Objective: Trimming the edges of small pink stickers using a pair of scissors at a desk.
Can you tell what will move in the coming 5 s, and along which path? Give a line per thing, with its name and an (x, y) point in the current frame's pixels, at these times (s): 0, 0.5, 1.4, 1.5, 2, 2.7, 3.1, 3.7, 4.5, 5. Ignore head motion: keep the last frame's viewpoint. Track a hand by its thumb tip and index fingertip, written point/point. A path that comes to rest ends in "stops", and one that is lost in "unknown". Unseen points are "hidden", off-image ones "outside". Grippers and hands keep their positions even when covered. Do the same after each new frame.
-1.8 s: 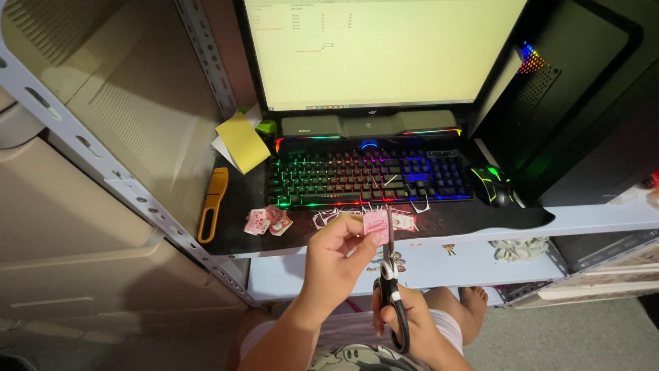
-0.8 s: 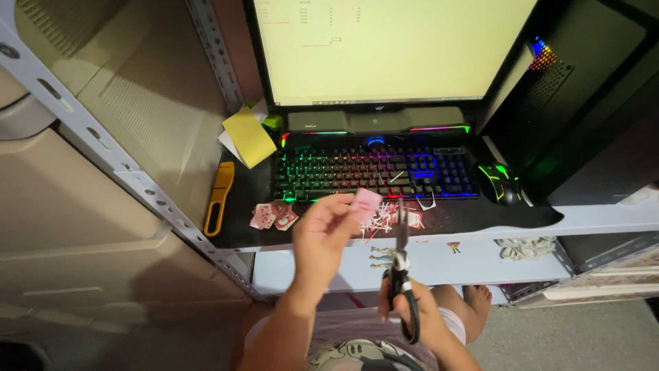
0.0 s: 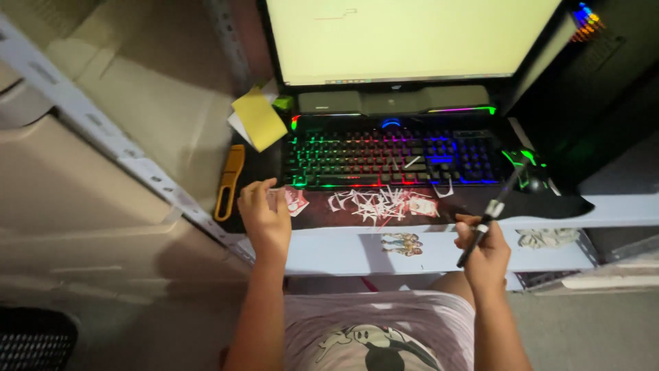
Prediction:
black and white scissors: (493, 210) (491, 222) (492, 222) (491, 222) (492, 221) (486, 193) (479, 186) (479, 174) (472, 188) (413, 262)
small pink and white picture sticker: (422, 206) (432, 205) (434, 205) (434, 206) (435, 206) (435, 209) (434, 208) (436, 208) (407, 177) (392, 213)
left hand: (282, 188)/(277, 184) (424, 213)/(419, 196) (425, 214)/(417, 195) (425, 215)/(416, 195) (426, 214)/(417, 194) (425, 213)/(418, 197) (423, 211)/(417, 194) (428, 208)/(419, 199) (398, 179)/(390, 167) (385, 214)/(389, 206)
right hand: (459, 223)/(465, 223) (461, 227)/(466, 227) (458, 229)/(466, 229) (458, 229)/(466, 229) (459, 229)/(467, 229) (457, 206)/(446, 209) (461, 197)/(445, 208) (450, 193)/(444, 203) (440, 211)/(439, 212) (416, 300)/(392, 282)

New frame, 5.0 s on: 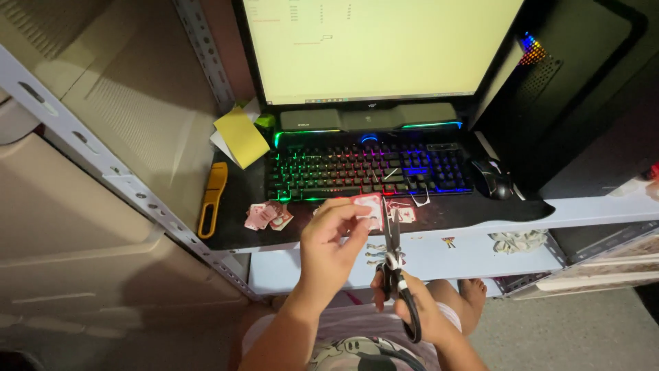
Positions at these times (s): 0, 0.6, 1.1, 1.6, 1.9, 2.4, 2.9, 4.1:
small pink and white picture sticker: (369, 211) (372, 216) (373, 214) (374, 216) (374, 216) (373, 216) (375, 215) (386, 205)
left hand: (365, 220)/(367, 211) (375, 230)/(371, 216) (376, 228)/(373, 213) (378, 231)/(373, 215) (377, 231)/(373, 216) (378, 230)/(374, 215) (379, 231)/(376, 215) (388, 215)/(389, 203)
right hand: (398, 300)/(375, 287) (395, 314)/(371, 300) (394, 313)/(371, 306) (394, 315)/(372, 309) (393, 315)/(375, 316) (392, 315)/(374, 313) (390, 315)/(375, 315) (388, 283)/(377, 296)

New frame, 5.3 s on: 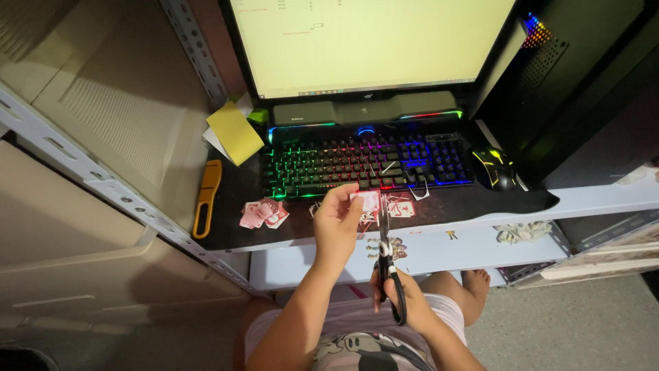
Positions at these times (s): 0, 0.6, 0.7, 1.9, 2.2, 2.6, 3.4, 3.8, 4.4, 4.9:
left hand: (358, 200)/(357, 188) (363, 205)/(353, 189) (363, 205)/(354, 190) (364, 206)/(357, 193) (363, 204)/(357, 192) (357, 199)/(351, 186) (357, 205)/(346, 183) (366, 208)/(355, 189) (369, 213)/(358, 196) (369, 214)/(359, 198)
right hand: (387, 279)/(373, 288) (388, 289)/(374, 290) (387, 288)/(373, 290) (385, 286)/(374, 290) (383, 283)/(376, 291) (382, 273)/(372, 286) (385, 292)/(372, 296) (387, 297)/(371, 297) stops

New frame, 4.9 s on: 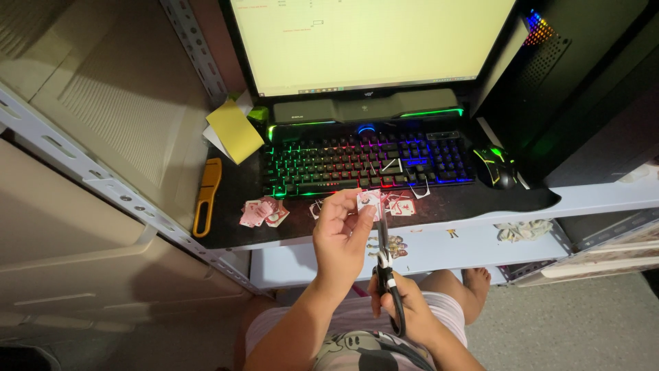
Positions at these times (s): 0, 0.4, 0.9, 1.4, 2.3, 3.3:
black and white scissors: (385, 265) (385, 264) (383, 263) (382, 262) (384, 258) (389, 239)
right hand: (386, 296)/(371, 297) (385, 295)/(372, 298) (383, 294)/(373, 297) (381, 291)/(374, 297) (381, 285)/(374, 290) (385, 262)/(378, 275)

